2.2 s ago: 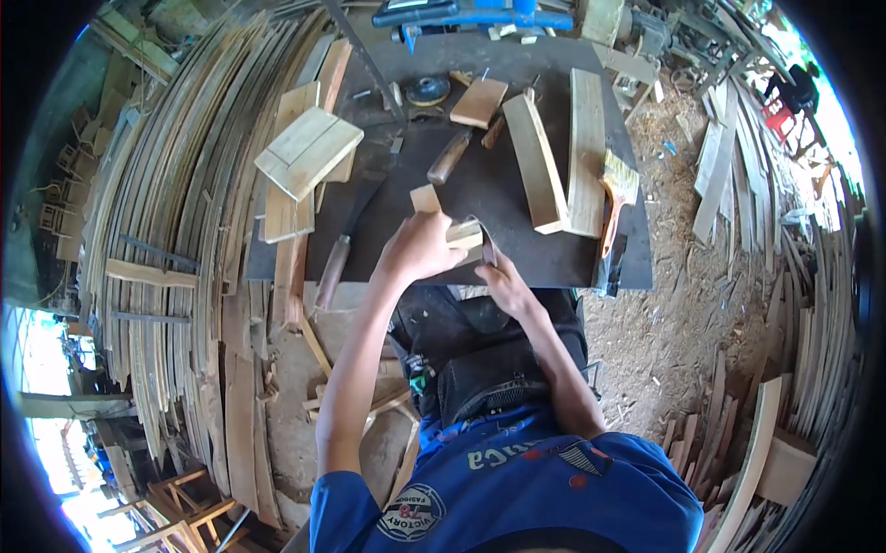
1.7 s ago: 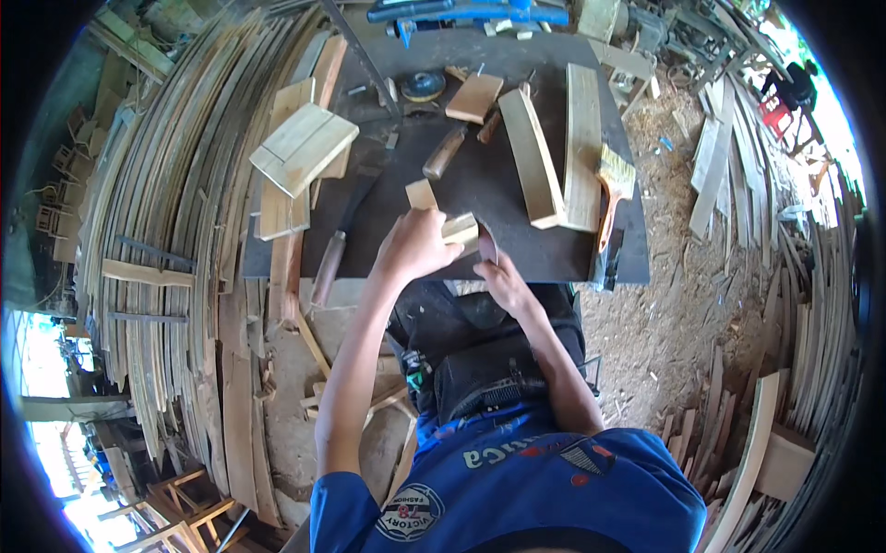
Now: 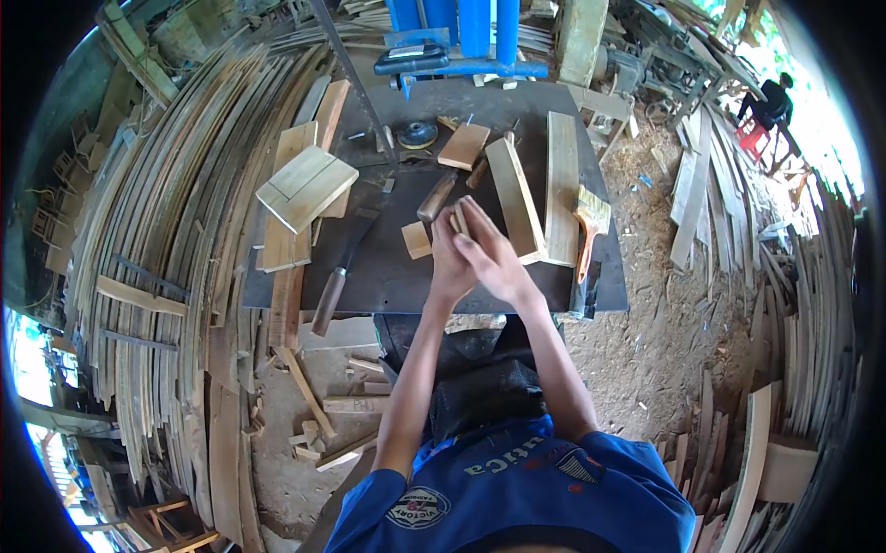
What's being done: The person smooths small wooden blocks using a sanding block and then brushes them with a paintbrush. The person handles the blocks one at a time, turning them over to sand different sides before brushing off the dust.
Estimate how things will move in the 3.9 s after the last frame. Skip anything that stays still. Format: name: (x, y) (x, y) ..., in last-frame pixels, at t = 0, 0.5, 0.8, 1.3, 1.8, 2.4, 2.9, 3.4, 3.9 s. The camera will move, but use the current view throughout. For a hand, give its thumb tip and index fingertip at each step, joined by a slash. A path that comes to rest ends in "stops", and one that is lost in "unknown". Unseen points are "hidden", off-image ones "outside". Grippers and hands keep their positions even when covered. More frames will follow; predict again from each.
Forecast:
flat rectangular pale wooden block: (457, 223) (444, 259) (452, 251) (454, 255) (448, 258) (449, 257) (448, 257) (447, 254) (458, 227)
left hand: (486, 248)/(456, 205) (206, 343)/(38, 316) unknown
right hand: (465, 236)/(464, 204) (448, 240)/(456, 207) (474, 234)/(469, 192) (478, 235)/(457, 194) (467, 239)/(443, 199) (464, 238)/(444, 197) (465, 237)/(447, 195) (465, 234)/(447, 197) (444, 240)/(451, 199)

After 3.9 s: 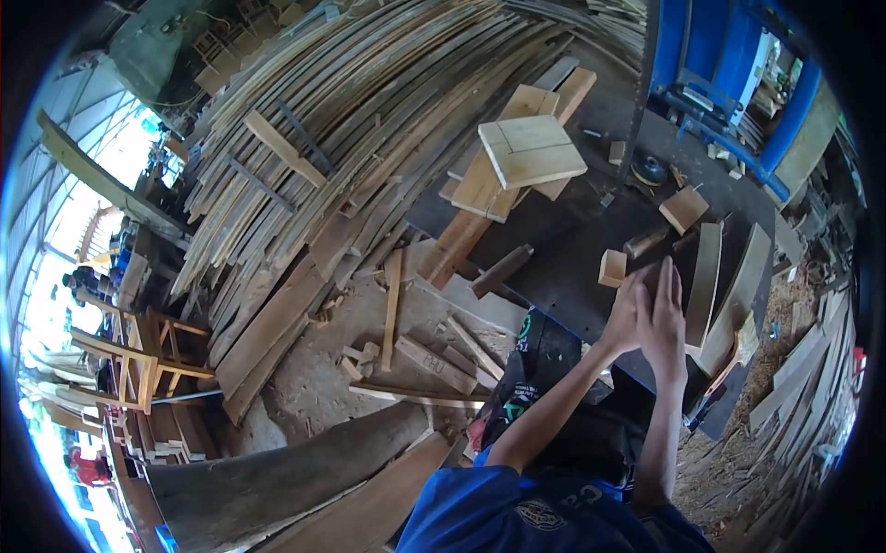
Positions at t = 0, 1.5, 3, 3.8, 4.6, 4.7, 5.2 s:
flat rectangular pale wooden block: (651, 281) hidden hidden hidden (653, 322) (657, 324) (665, 328)
left hand: (665, 310)/(655, 267) (663, 308)/(648, 254) (655, 315)/(647, 267) (664, 305)/(659, 268) (657, 334)/(660, 311) (663, 334)/(662, 314) (678, 323)/(665, 320)
right hand: (642, 288)/(666, 256) (634, 281)/(645, 245) (627, 291)/(644, 255) (650, 294)/(670, 256) (688, 303)/(697, 270) (696, 304)/(699, 270) (706, 314)/(701, 284)

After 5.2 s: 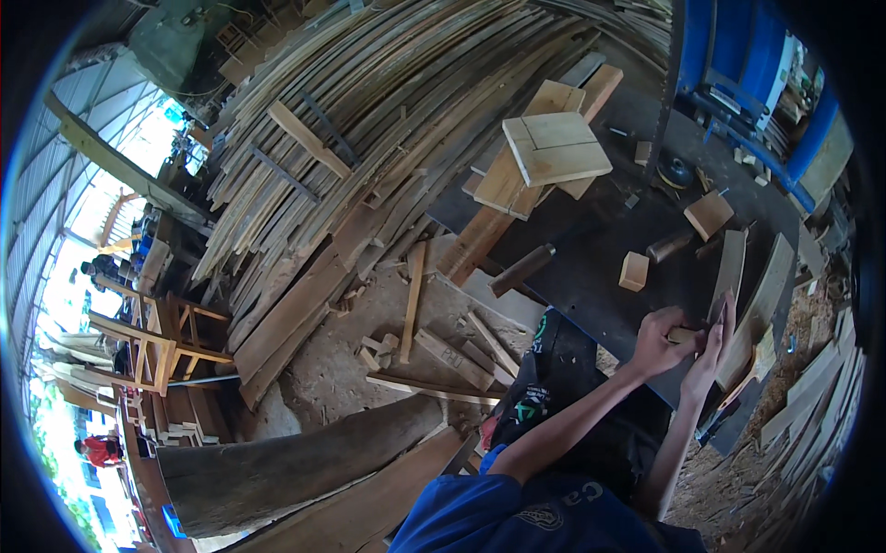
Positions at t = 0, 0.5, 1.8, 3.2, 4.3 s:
round maroon sanding disc: (706, 309) (703, 318) (701, 310) (691, 329) (699, 330)
left hand: (696, 332)/(684, 328) (678, 341)/(665, 292) (690, 327)/(689, 215) (685, 301)/(674, 313) (685, 297)/(673, 307)
right hand: (725, 325)/(722, 293) (720, 329)/(710, 300) (714, 332)/(711, 295) (672, 349)/(701, 310) (677, 353)/(709, 311)

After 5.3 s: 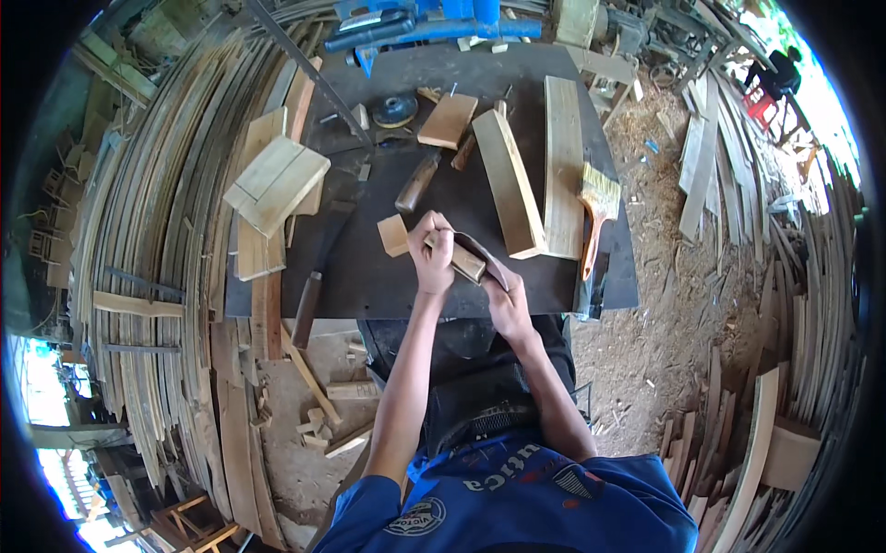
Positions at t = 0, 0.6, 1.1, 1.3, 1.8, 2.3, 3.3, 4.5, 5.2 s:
flat rectangular pale wooden block: (461, 260) (449, 260) (477, 267) (464, 264) (465, 262) (470, 259) (465, 253) (414, 313) (422, 298)
round maroon sanding disc: (482, 259) (468, 268) hidden hidden hidden hidden (482, 252) hidden (463, 257)
left hand: (454, 226)/(447, 237) (447, 267)/(440, 225) (462, 261)/(462, 230) (446, 258)/(454, 239) (448, 261)/(454, 242) (459, 259)/(466, 240) (444, 249)/(462, 229) (393, 270)/(401, 258) (368, 290)/(393, 270)
right hand: (486, 280)/(471, 241) (487, 262)/(459, 238) (501, 262)/(477, 211) (481, 266)/(465, 221) unknown

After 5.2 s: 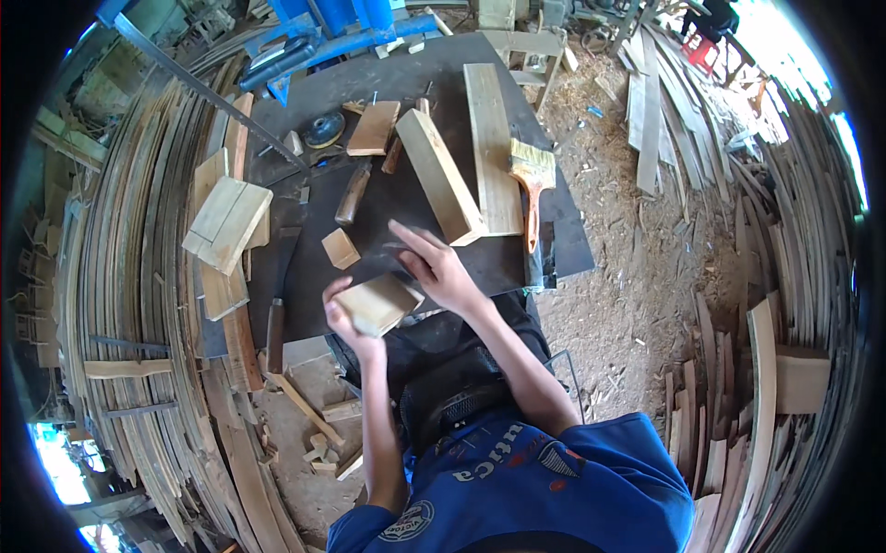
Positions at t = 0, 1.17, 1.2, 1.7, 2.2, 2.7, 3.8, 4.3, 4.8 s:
flat rectangular pale wooden block: (377, 304) (370, 285) (365, 286) (392, 313) (384, 324) (377, 322) (382, 333) (371, 313) (377, 307)
round maroon sanding disc: (407, 257) (433, 218) stops
paintbrush with orange handle: (533, 188) (543, 188) (543, 184) (388, 333) (410, 247) (387, 283) (409, 294) (407, 355) (426, 392)
left hand: (324, 307)/(345, 283) (390, 306)/(327, 268) (382, 305)/(316, 267) (328, 292)/(350, 249) (326, 299)/(357, 257) (329, 300)/(361, 263) (333, 303)/(363, 266) (332, 300)/(358, 266) (323, 287)/(352, 260)
right hand: (399, 266)/(391, 238) (552, 204)/(554, 203) (561, 200)/(557, 198) (414, 322)/(404, 313) (419, 264)/(388, 255) (406, 292)/(385, 279) (425, 304)/(412, 303) (433, 353)/(422, 354) (444, 383)/(434, 385)

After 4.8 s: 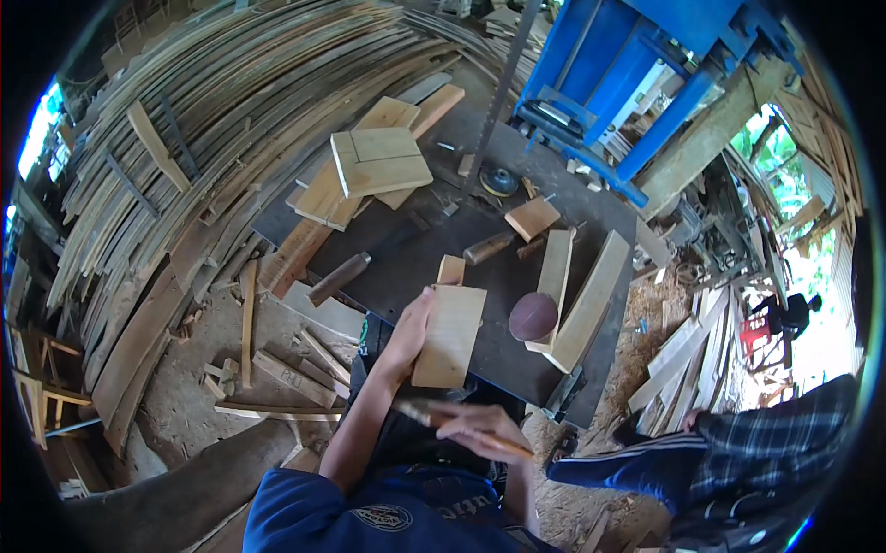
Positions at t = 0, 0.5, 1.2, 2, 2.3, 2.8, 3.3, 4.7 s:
flat rectangular pale wooden block: (450, 336) (450, 346) (442, 359) (432, 352) (441, 365) (463, 318) (454, 337) (467, 311)
paintbrush with orange handle: (454, 424) (537, 348) (521, 361) (448, 433) (539, 352) (490, 388) (504, 374) (521, 366)
left hand: (432, 286)/(461, 289) (440, 294)/(474, 302) (432, 305)/(476, 307) (436, 308)/(453, 298) (444, 322)/(469, 321) (457, 323)/(467, 301) (448, 311)/(445, 323) (470, 282)/(469, 274)
right hand: (451, 428)/(447, 423) (523, 358)/(526, 355) (507, 362)/(511, 361) (448, 439)/(445, 434) (517, 360)/(520, 357) (481, 388)/(481, 382) (495, 363)/(499, 361) (516, 373)/(518, 370)

